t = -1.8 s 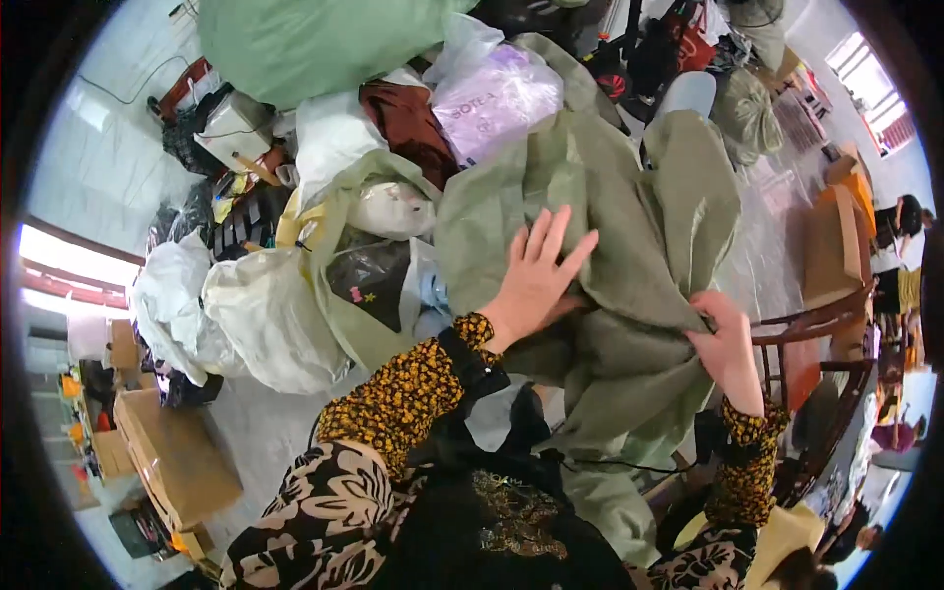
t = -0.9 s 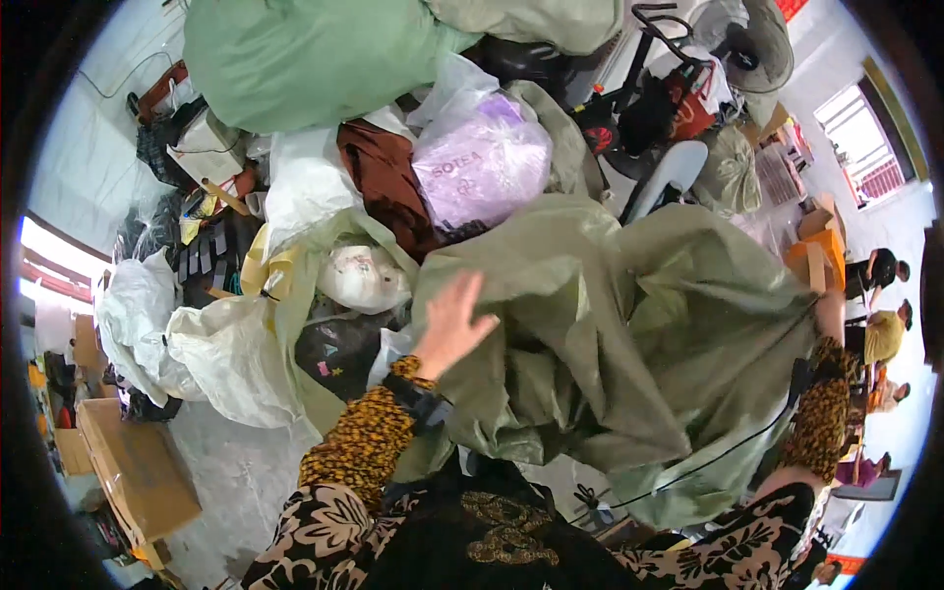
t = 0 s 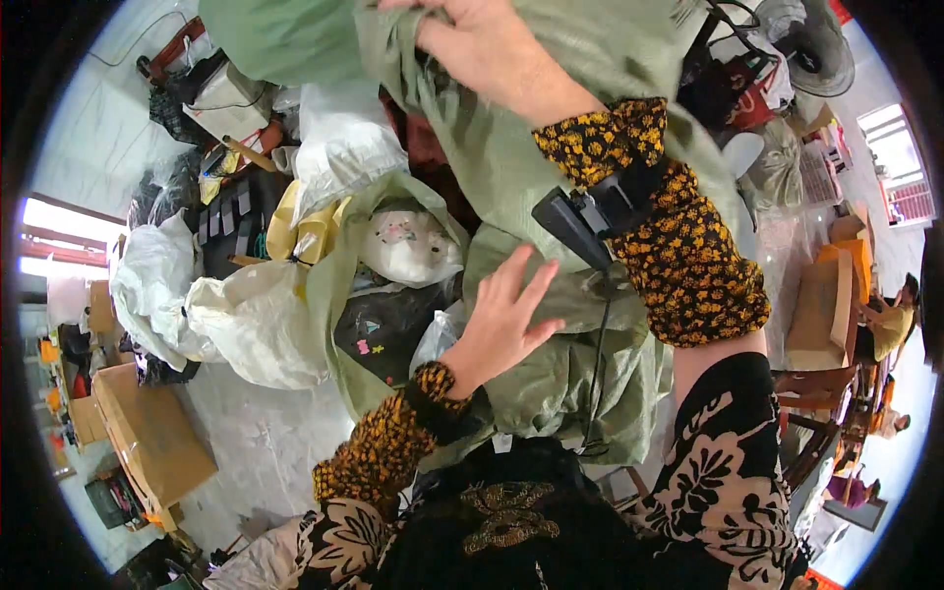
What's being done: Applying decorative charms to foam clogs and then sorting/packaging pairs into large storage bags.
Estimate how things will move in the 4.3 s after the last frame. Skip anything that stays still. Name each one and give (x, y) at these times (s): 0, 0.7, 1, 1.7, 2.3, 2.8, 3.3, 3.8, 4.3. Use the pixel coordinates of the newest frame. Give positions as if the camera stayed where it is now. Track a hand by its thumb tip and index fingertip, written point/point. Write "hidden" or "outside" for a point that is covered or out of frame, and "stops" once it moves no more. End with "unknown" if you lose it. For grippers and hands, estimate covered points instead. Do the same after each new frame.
empty green woven sack with stitched hem: (531, 147) (570, 145) stops
smaller green woven sack of clogs: (583, 354) (583, 354) (617, 295) (619, 297) (666, 311) (821, 372) (830, 415) (697, 402) (726, 462)
left hand: (556, 322)/(554, 264) (517, 197)/(519, 178) (568, 350)/(565, 339) (553, 250)/(563, 232) (606, 184)/(607, 171) (772, 145)/(765, 117) (786, 226)/(786, 209) (779, 387)/(792, 343) (563, 340)/(564, 330)
right hand: (390, 34)/(370, 14) (612, 391)/(629, 368) (573, 382)/(579, 358) (591, 327)/(637, 295) (709, 303)/(706, 295) (827, 368)/(831, 347) (824, 429)/(834, 408) (797, 471)/(797, 460) (821, 470)/(824, 457)

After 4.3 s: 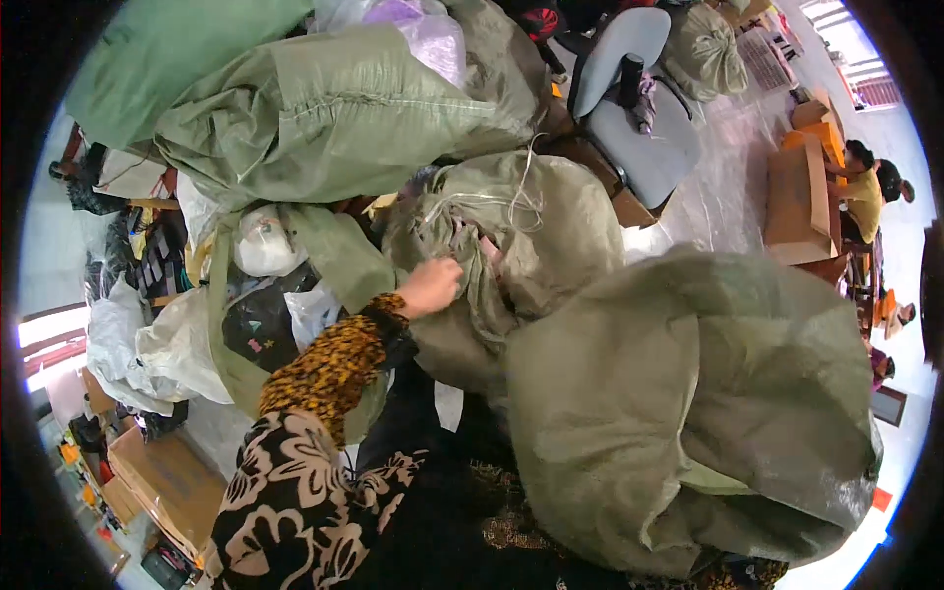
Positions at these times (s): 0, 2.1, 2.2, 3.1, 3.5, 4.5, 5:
smaller green woven sack of clogs: (686, 406) (675, 379) (660, 383) (620, 356) (620, 384) stops
large pale green sack with frayed mouth and white tie: (509, 251) (527, 267) (527, 267) (509, 273) (507, 263) (536, 279) (540, 275)
left hand: (455, 287)/(457, 275) (485, 318)/(477, 292) (476, 292)/(469, 270) (431, 237)/(437, 207) (470, 302)/(488, 271) (514, 154)/(515, 121) (493, 331)/(510, 317)
right hand: (819, 412)/(821, 390) (749, 452)/(763, 445) (743, 448)/(739, 434) (611, 374)/(620, 374) (515, 248)/(544, 224) (687, 233)/(683, 223) (670, 247)/(669, 239)

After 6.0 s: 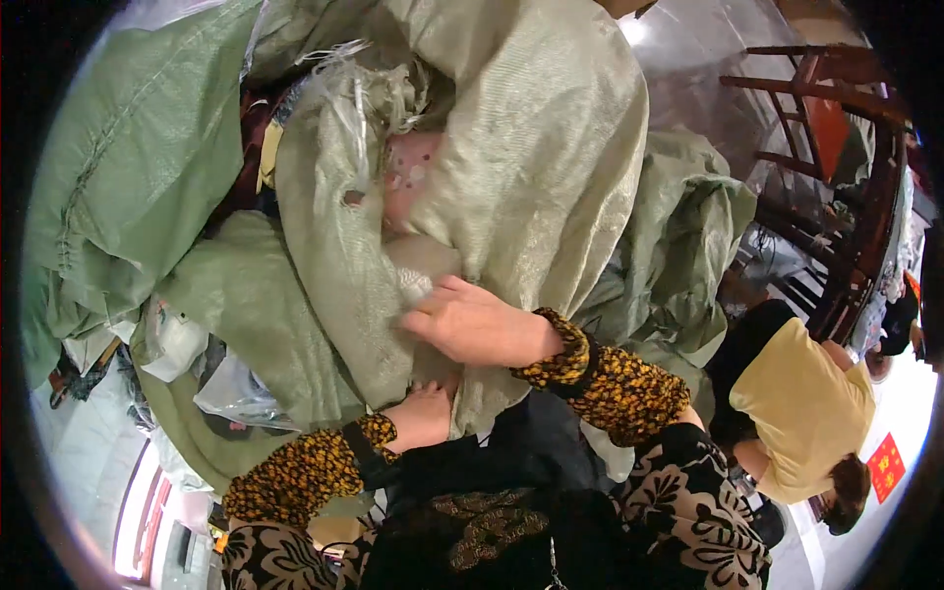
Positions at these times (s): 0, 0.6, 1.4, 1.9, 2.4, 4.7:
large pale green sack with frayed mouth and white tie: (472, 192) (473, 147) (479, 155) (462, 113) stops
bagged pair of white clogs: (420, 265) (420, 265) (440, 300) (607, 329) (585, 222) (615, 229)
left hand: (461, 413)/(454, 386) (410, 314)/(411, 322) (403, 346)/(417, 351) (646, 488)/(658, 471) (630, 363)/(644, 331) (559, 246)/(542, 229)
right hand: (442, 332)/(424, 327) (497, 295)/(506, 257) (529, 298)/(539, 248) (588, 393)/(675, 301) (617, 250)/(601, 225) (621, 253)/(627, 224)

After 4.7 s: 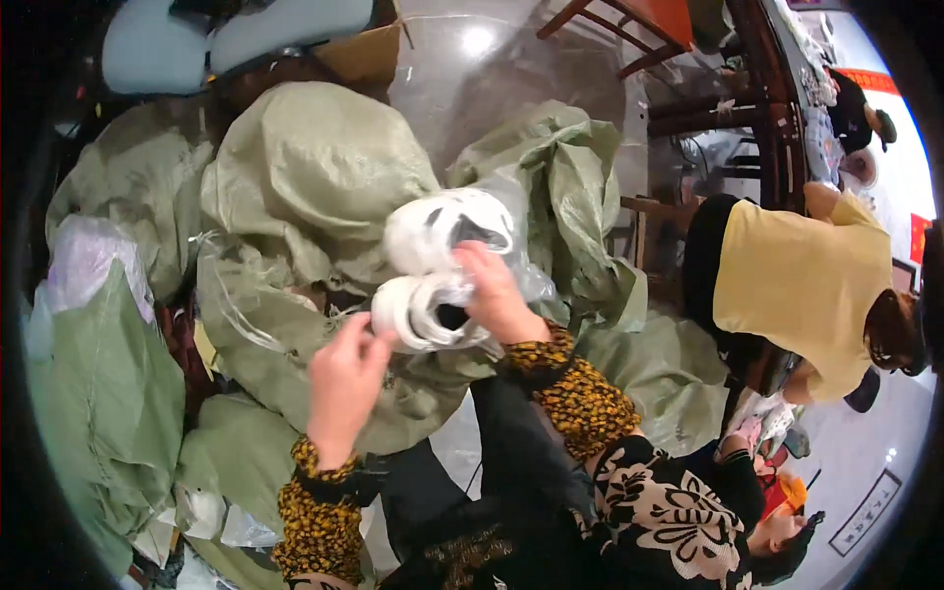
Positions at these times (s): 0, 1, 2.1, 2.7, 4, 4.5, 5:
smaller green woven sack of clogs: (568, 206) (529, 179) (515, 185) (516, 195) (478, 209) stops
large pale green sack with frayed mouth and white tie: (317, 236) (317, 236) (317, 236) (317, 236) (317, 267) (306, 284) (312, 267)
bagged pair of white clogs: (443, 268) (622, 284) (576, 232) (580, 191) (559, 185) stops
bagged pair of pink clogs: (305, 299) hidden hidden hidden (299, 332) (298, 336) (303, 317)
left hand: (374, 328)/(362, 320) (504, 268)/(448, 265) (466, 256)/(466, 246) (429, 218)/(420, 221) (271, 448)/(257, 438) (285, 449)/(270, 439) (269, 383)/(264, 367)
right hand: (471, 282)/(452, 256) (645, 315)/(648, 305) (589, 224)/(581, 215) (594, 196)/(592, 196) (306, 321)/(311, 310) (289, 325)/(294, 327) (317, 329)/(325, 313)

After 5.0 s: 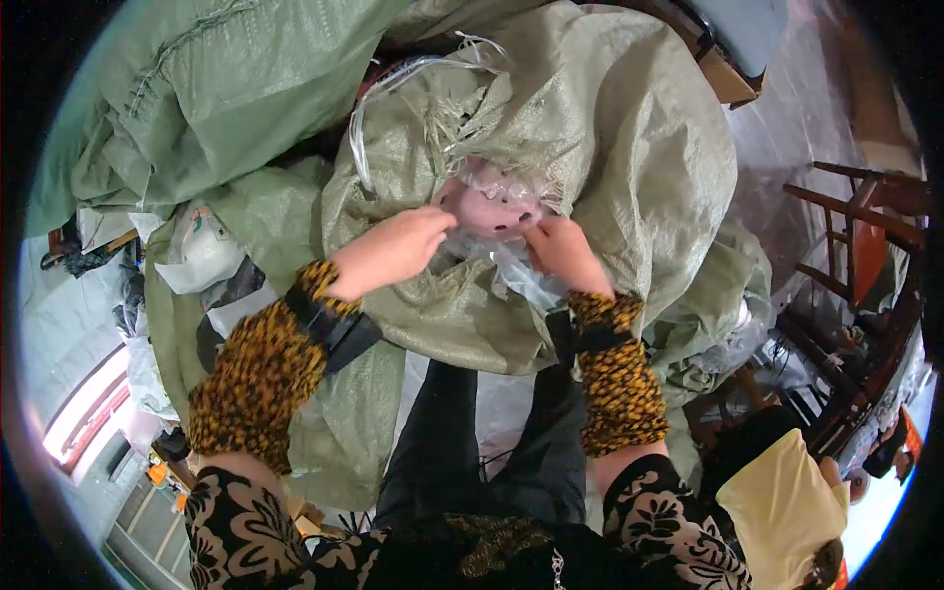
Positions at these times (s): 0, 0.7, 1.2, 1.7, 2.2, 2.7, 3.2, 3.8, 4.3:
smaller green woven sack of clogs: (715, 302) (715, 302) (715, 302) (715, 302) (715, 302) (709, 286) (738, 295) (717, 288) (716, 299)
bagged pair of pink clogs: (491, 204) (488, 182) (499, 200) (554, 282) (756, 422) (737, 414) (682, 340) (715, 324) hidden
left hand: (442, 237)/(450, 217) (441, 108)/(434, 110) (480, 186)/(483, 187) (557, 418)/(570, 393) (643, 396)/(648, 377) (671, 328)/(651, 321) (663, 349)/(651, 343) (658, 367)/(650, 340) (522, 237)/(523, 237)
right hand: (521, 236)/(533, 230) (527, 145)/(540, 117) (504, 189)/(492, 148) (607, 389)/(610, 363) (759, 496)/(767, 492) (731, 451)/(744, 448) (715, 322)/(724, 307) (685, 324)/(701, 308) (664, 276)/(657, 262)

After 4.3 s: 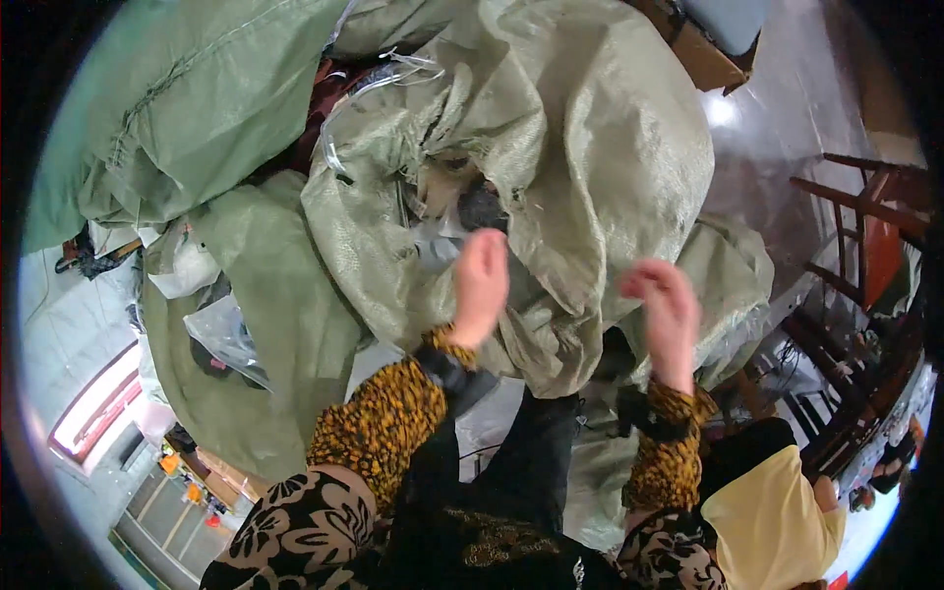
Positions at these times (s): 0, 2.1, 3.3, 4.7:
smaller green woven sack of clogs: (726, 288) (726, 288) (726, 288) (760, 328)
bagged pair of cream clogs with colorful charms: hidden (405, 175) (766, 457) (720, 400)
bagged pair of white clogs with charms: hidden (507, 150) (728, 499) (704, 476)
left hand: (498, 242)/(501, 241) (390, 176)/(376, 171) (654, 565)/(677, 549) (775, 292)/(770, 292)
right hand: (643, 282)/(635, 267) (554, 120)/(547, 106) (717, 537)/(729, 534) (687, 468)/(701, 456)

